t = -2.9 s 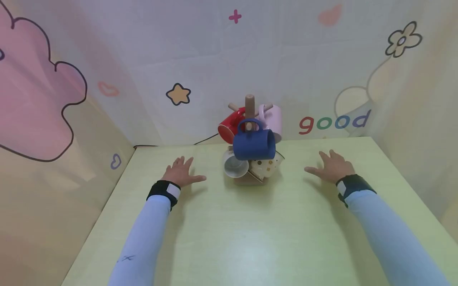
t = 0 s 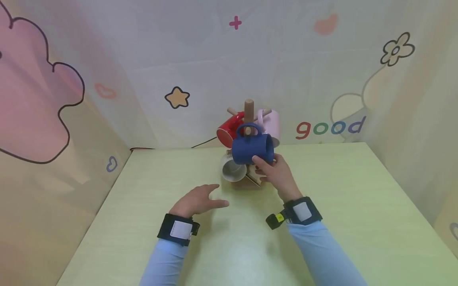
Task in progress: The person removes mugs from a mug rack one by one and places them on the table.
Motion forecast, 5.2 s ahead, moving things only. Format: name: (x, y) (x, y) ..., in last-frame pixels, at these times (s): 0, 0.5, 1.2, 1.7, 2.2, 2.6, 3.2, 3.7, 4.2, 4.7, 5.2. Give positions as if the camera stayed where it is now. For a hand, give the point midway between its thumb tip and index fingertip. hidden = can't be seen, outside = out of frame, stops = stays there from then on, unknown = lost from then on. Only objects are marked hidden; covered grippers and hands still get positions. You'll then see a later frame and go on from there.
dark blue mug: (253, 149) (253, 149) (255, 149) (256, 150) (261, 156) (261, 170) (252, 188) (249, 197) (249, 200) (246, 202) (221, 198)
right hand: (262, 155) (261, 153) (263, 149) (265, 150) (271, 155) (269, 165) (255, 185) (253, 191) (253, 194) (255, 195) (279, 194)

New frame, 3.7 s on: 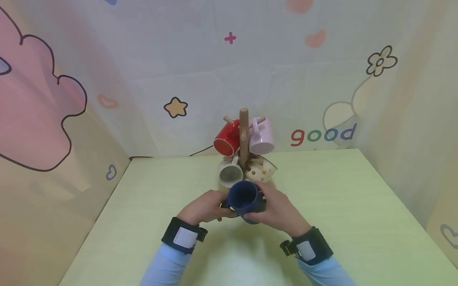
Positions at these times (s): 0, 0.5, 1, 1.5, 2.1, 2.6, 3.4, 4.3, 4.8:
dark blue mug: (245, 201) (246, 205) (242, 207) (218, 204) (183, 192) (163, 183) (152, 184) stops
left hand: (240, 208) (237, 212) (231, 212) (210, 209) (180, 201) (165, 192) (155, 192) stops
right hand: (249, 195) (249, 198) (251, 199) (274, 198) (287, 200) (289, 201) (290, 202) stops

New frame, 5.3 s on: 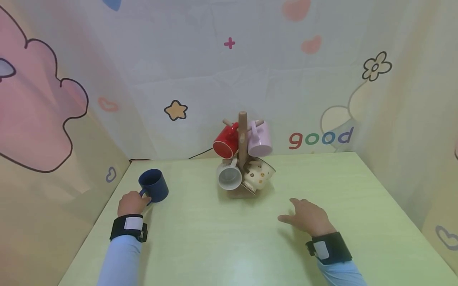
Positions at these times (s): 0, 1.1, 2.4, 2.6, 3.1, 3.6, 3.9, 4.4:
wooden mug rack: (243, 152) (243, 152) (243, 152) (243, 152) (243, 152) (243, 132) stops
left hand: (154, 198) (157, 196) (203, 155) (208, 146) (223, 129) (233, 125) stops
right hand: (285, 206) (284, 206) (277, 190) (271, 179) (249, 155) (244, 147) stops

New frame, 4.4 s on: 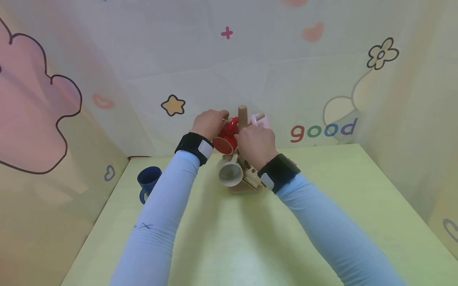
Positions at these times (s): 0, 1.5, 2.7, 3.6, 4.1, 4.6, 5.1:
red mug with white interior: (227, 138) (234, 145) (242, 149) (245, 151) (248, 150) (241, 151) (241, 151)
wooden mug rack: (243, 127) (249, 140) (249, 134) (249, 133) (250, 133) (248, 131) (249, 124)
left hand: (232, 123) (233, 133) (239, 139) (241, 139) (243, 141) (239, 130) (232, 114)
right hand: (244, 143) (261, 132) (265, 124) (264, 122) (264, 121) (270, 119) (249, 136)

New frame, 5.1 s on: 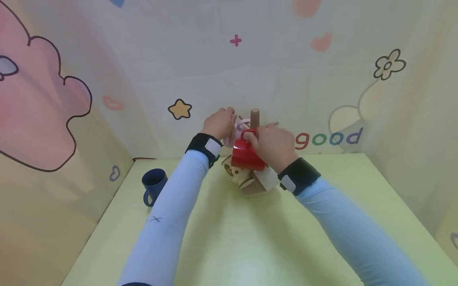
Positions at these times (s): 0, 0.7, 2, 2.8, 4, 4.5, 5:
red mug with white interior: (247, 156) (247, 156) (252, 154) (254, 154) (253, 153) (260, 153) (264, 152)
right hand: (255, 141) (250, 145) (259, 144) (262, 142) (264, 141) (271, 139) (272, 138)

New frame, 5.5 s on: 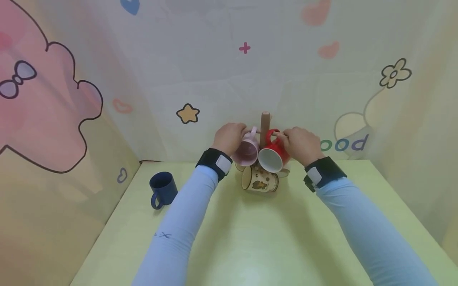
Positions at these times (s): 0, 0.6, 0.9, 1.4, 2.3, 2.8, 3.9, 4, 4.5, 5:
red mug with white interior: (273, 156) (273, 156) (273, 156) (273, 156) (272, 156) (272, 155) (293, 163) (296, 166) (293, 198) (274, 228)
left hand: (250, 131) (239, 131) (225, 149) (230, 204) (234, 213) (235, 214) (235, 213) (235, 212) (240, 210) (253, 210)
right hand: (280, 141) (294, 143) (295, 148) (285, 159) (277, 157) (277, 157) (293, 166) (295, 169) (290, 191) (273, 219)

